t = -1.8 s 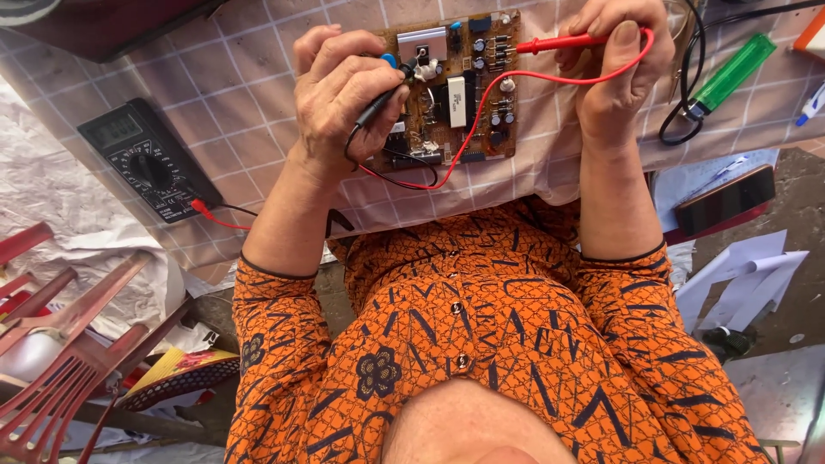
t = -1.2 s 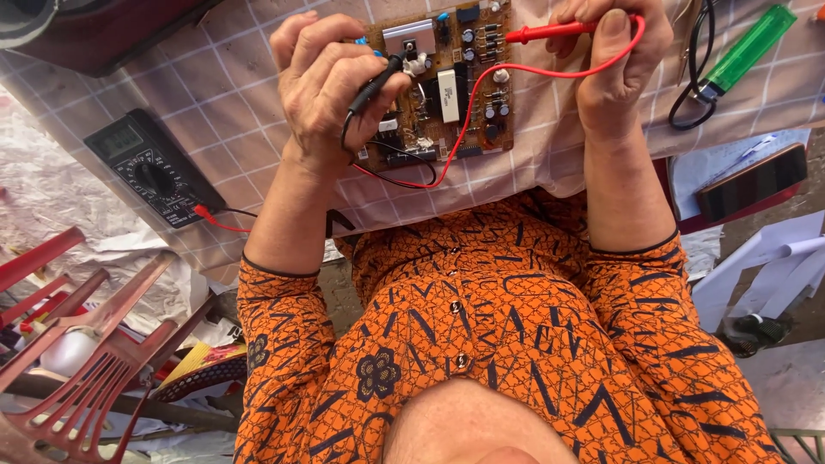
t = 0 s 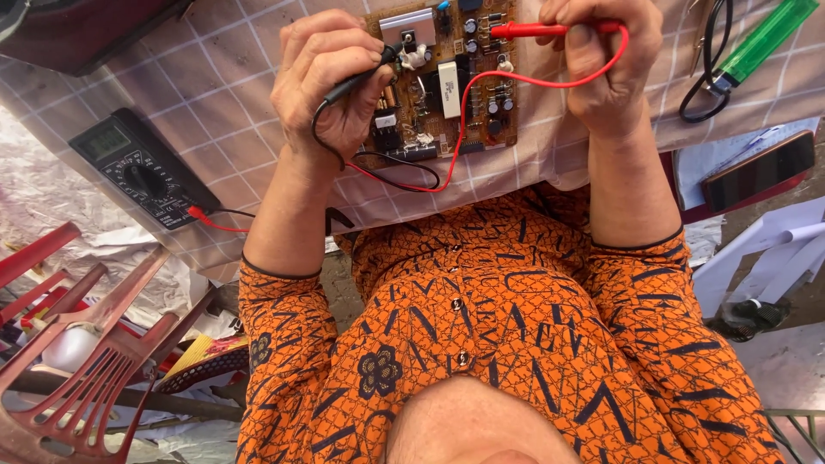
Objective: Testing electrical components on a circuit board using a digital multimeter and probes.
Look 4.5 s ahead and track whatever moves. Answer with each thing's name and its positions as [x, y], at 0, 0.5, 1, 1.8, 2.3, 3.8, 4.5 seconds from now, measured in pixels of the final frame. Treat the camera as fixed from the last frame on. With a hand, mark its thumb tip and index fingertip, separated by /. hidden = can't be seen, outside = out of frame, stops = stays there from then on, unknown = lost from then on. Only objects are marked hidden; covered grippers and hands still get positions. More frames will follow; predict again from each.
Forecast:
red multimeter probe: [549, 30] [562, 21] [578, 20] [576, 17] [580, 21] [565, 30] [555, 45]
black multimeter probe: [355, 80] [350, 79] [337, 90] [342, 95] [342, 97] [346, 96] [351, 100]
left hand: [383, 66]/[375, 59] [376, 65]/[369, 63] [364, 72]/[359, 73] [375, 73]/[366, 80] [373, 74]/[366, 82] [376, 75]/[369, 85] [381, 83]/[373, 88]
right hand: [583, 21]/[567, 16] [595, 11]/[588, 6] [620, 1]/outside [619, 3]/outside [632, 2]/outside [595, 12]/[599, 2] [596, 22]/[603, 2]

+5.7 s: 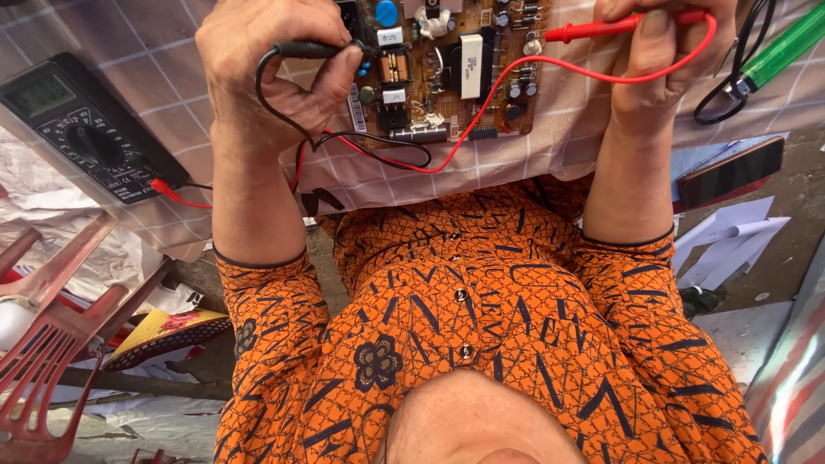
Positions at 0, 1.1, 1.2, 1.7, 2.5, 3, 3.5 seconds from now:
black multimeter probe: [313, 50] [330, 56] [329, 54] [337, 63] [359, 88] [339, 87] [355, 115]
left hand: [359, 36]/[342, 49] [369, 41]/[355, 51] [368, 43]/[353, 50] [373, 55]/[364, 53] [391, 74]/[369, 74] [387, 66]/[353, 83] [400, 92]/[371, 92]
right hand: [657, 12]/outside [659, 8]/outside [660, 7]/outside [658, 9]/outside [674, 2]/outside [670, 7]/outside [664, 14]/outside

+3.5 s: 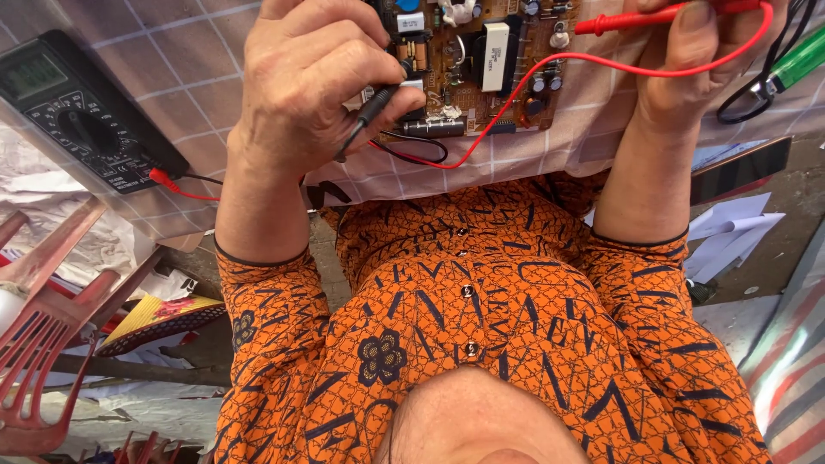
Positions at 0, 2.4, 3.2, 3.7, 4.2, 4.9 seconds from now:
red multimeter probe: [647, 18] [626, 42] [626, 38] [623, 37] [623, 29] [627, 9]
black multimeter probe: [373, 107] [318, 45] [321, 67] [352, 63] [339, 60] [325, 117]
left hand: [422, 83]/[390, 82] [354, 31]/[342, 40] [358, 50]/[348, 68] [377, 48]/[359, 60] [367, 59]/[359, 53] [358, 91]/[346, 93]
right hand: [695, 5]/outside [662, 20]/[677, 2] [662, 17]/outside [663, 16]/outside [659, 8]/outside outside

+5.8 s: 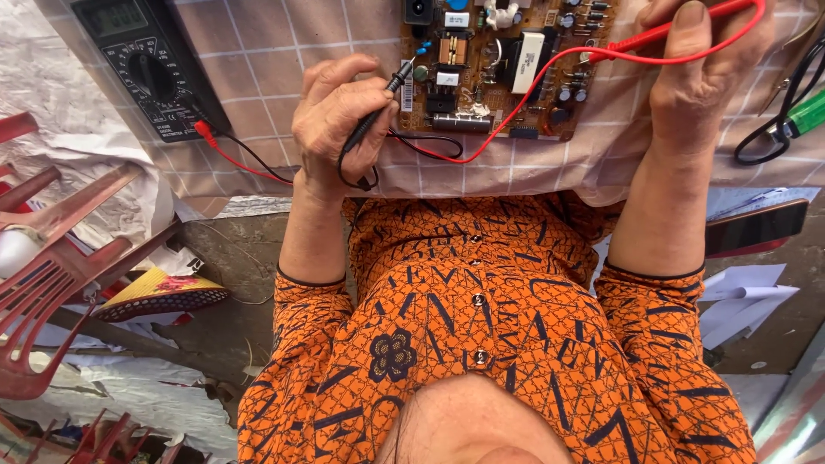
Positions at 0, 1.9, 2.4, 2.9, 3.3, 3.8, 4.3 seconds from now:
red multimeter probe: [664, 31] hidden hidden [649, 57] [718, 118] [721, 44] hidden
left hand: [390, 100]/[389, 97] [411, 108]/[406, 102] [397, 106]/[389, 99] [400, 102]/[392, 97] [402, 102]/[393, 96] [403, 96]/[393, 90] [402, 96]/[392, 89]

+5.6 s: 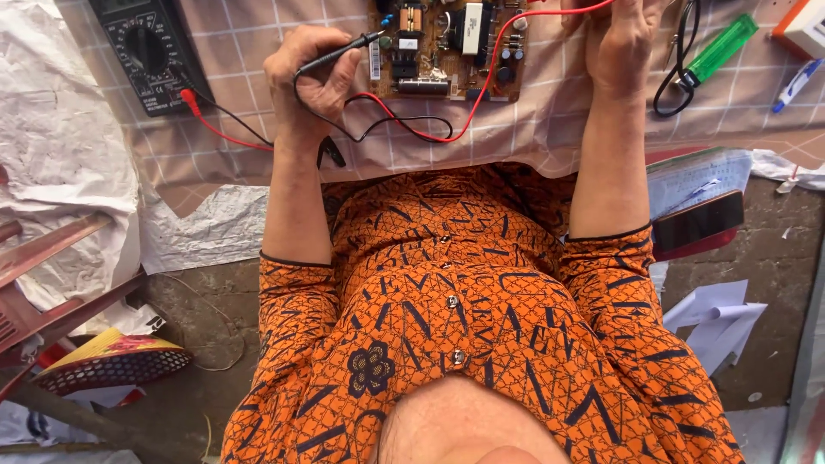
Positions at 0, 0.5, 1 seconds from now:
red multimeter probe: hidden [537, 43] [555, 55]
black multimeter probe: [334, 54] [327, 78] [296, 111]
left hand: [357, 48]/[348, 41] [346, 72]/[341, 70] [319, 107]/[310, 99]

